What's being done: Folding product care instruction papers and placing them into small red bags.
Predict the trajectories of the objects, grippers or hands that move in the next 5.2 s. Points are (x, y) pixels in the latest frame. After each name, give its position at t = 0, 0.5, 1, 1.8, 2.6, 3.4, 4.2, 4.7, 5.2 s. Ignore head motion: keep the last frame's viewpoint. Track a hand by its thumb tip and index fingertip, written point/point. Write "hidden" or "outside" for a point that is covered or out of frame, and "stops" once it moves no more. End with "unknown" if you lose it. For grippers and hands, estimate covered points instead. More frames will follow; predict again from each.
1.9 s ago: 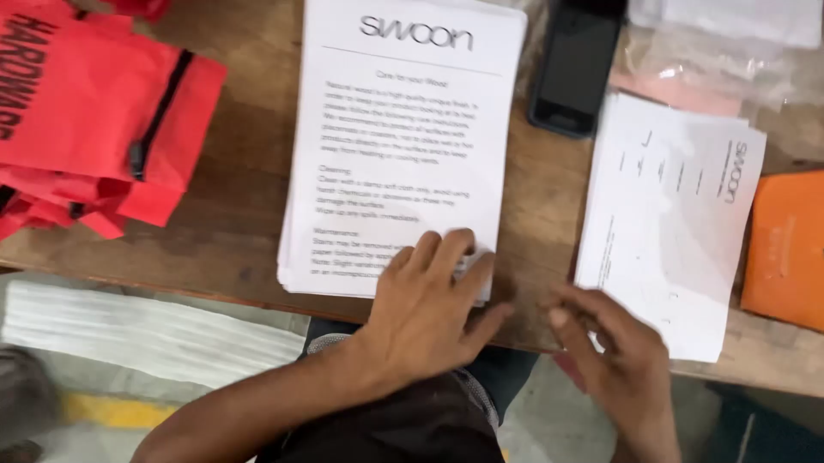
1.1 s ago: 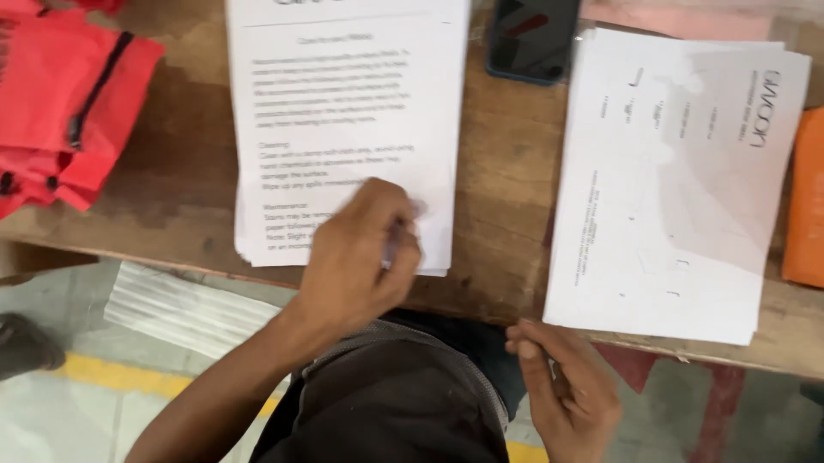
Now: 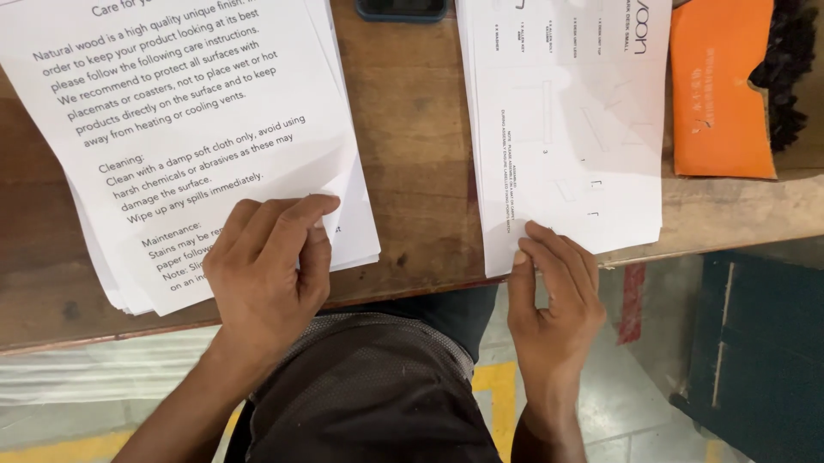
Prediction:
white Swoon assembly diagram sheet: (566, 129) (566, 129) (550, 125) (568, 123) (227, 123) (367, 60) (490, 109) (502, 151) (550, 81)
white Swoon wood care sheet: (187, 129) (188, 120) (209, 108) (225, 101) hidden hidden hidden hidden hidden
left hand: (310, 218)/(325, 201) (304, 216)/(319, 195) (299, 223)/(306, 199) (306, 226)/(294, 207) (292, 299)/(296, 288) (395, 308)/(471, 200) (291, 90)/outside (342, 143)/(202, 73) (338, 92)/(317, 94)
right hand: (520, 257)/(523, 242) (486, 255)/(514, 223) (485, 20)/outside outside outside (510, 166)/(528, 126) (620, 111)/(630, 95) (637, 123)/(645, 110) (600, 129)/(621, 100)

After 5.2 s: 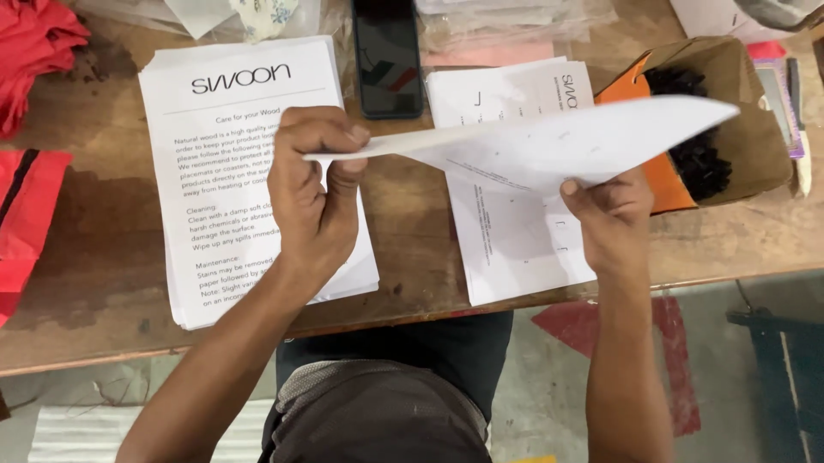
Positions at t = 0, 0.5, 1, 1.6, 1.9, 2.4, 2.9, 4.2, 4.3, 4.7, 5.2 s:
white Swoon assembly diagram sheet: (528, 148) (503, 151) (513, 203) (490, 209) (474, 216) (475, 218) (477, 209) (490, 232) (494, 227) (536, 149) (501, 153)
left hand: (360, 148)/(346, 148) (352, 115)/(350, 82) (400, 150)/(405, 130) (408, 169)/(416, 143) (408, 169)/(412, 140) (410, 169)/(415, 143) (406, 165)/(415, 140) (414, 164)/(438, 150) (424, 160)/(444, 129) (501, 279)/(503, 224) (483, 256)/(475, 223)
right hand: (574, 184)/(588, 162) (597, 181)/(604, 171) (654, 224)/(676, 208) (550, 272)/(530, 233) (519, 286)/(491, 264) (484, 312)/(476, 268) (484, 275)/(485, 194) (564, 240)/(575, 217) (551, 232)/(551, 221) (563, 197)/(553, 202) (540, 210)/(518, 172)

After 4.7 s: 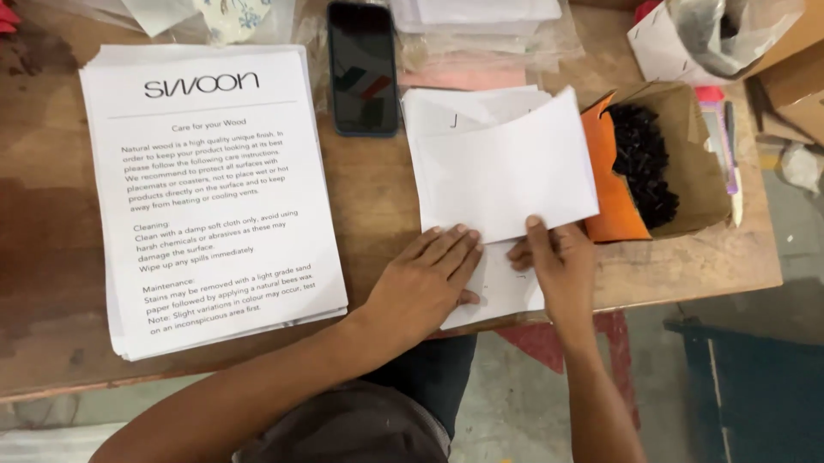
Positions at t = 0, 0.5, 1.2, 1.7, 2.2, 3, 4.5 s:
white Swoon assembly diagram sheet: (505, 174) (472, 177) (467, 178) (466, 179) (471, 184) (467, 174) (469, 186)
left hand: (476, 301)/(476, 247) (458, 280)/(449, 247) (455, 271)/(451, 244) (473, 280)/(460, 246) (464, 254)/(478, 227) (469, 245)/(521, 208) (441, 174)/(449, 127)
right hand: (530, 219)/(520, 223) (509, 232)/(489, 195) (494, 244)/(462, 208) (493, 242)/(462, 205) (540, 262)/(528, 241) (557, 267)/(544, 229) (529, 252)/(526, 228)

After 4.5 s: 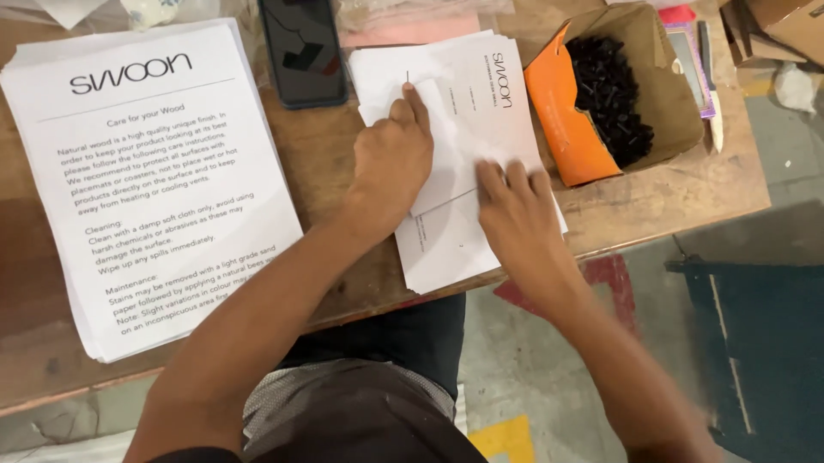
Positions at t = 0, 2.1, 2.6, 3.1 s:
white Swoon assembly diagram sheet: (431, 148) (423, 179) (417, 181) (416, 160)
right hand: (497, 210)/(492, 185) (454, 177)/(457, 169) (448, 177)/(451, 169) (460, 180)/(446, 169)

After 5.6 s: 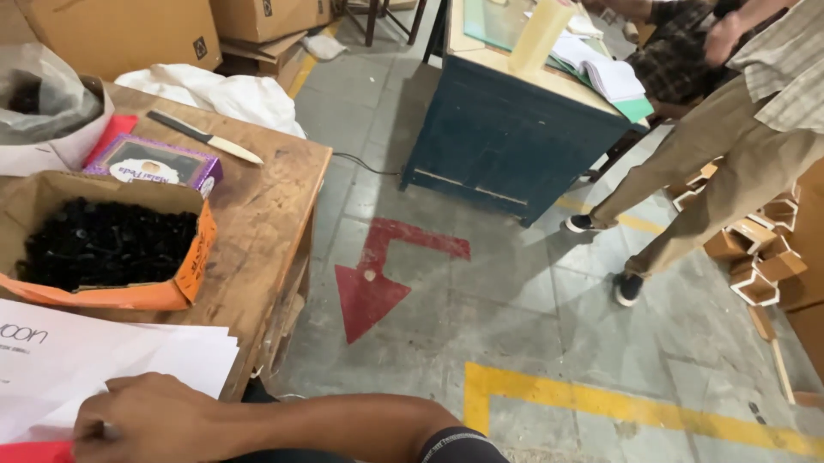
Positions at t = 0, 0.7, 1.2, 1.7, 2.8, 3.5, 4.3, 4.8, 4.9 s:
white Swoon assembly diagram sheet: hidden (209, 373) hidden hidden (194, 446) outside outside hidden hidden
red HARDWARE bag: (32, 453) (17, 453) outside (94, 441) (17, 455) (7, 460) outside (63, 449) outside
left hand: (103, 407)/(93, 425) outside (186, 434)/(149, 412) (98, 426)/(70, 435) outside/(122, 462) outside outside outside outside
right hand: (83, 457)/(99, 449) (227, 391)/(218, 363) unknown

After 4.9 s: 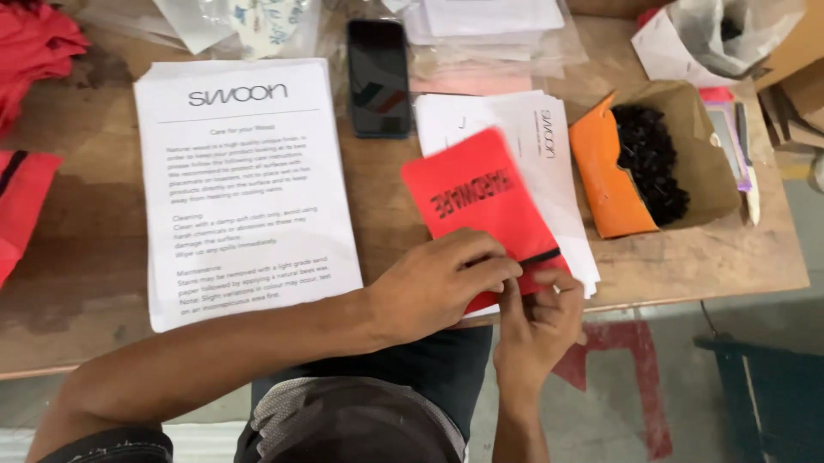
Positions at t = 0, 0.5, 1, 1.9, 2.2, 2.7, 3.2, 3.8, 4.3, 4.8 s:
red HARDWARE bag: (479, 206) (426, 199) (375, 187) outside hidden hidden hidden hidden hidden hidden
left hand: (488, 293)/(513, 271) (442, 301)/(459, 280) (362, 279)/(359, 222) outside (219, 265)/(215, 230) (348, 325)/(351, 296) (357, 293)/(359, 260) (352, 284)/(351, 249) (352, 283)/(350, 247) (359, 296)/(358, 253)
right hand: (508, 277)/(535, 267) (460, 261)/(492, 220) (420, 269)/(451, 220) (401, 286)/(415, 253) (408, 284)/(412, 266) (439, 306)/(478, 264) (446, 319)/(474, 271) (450, 310)/(471, 267) (453, 303)/(470, 262) (457, 294)/(486, 253)

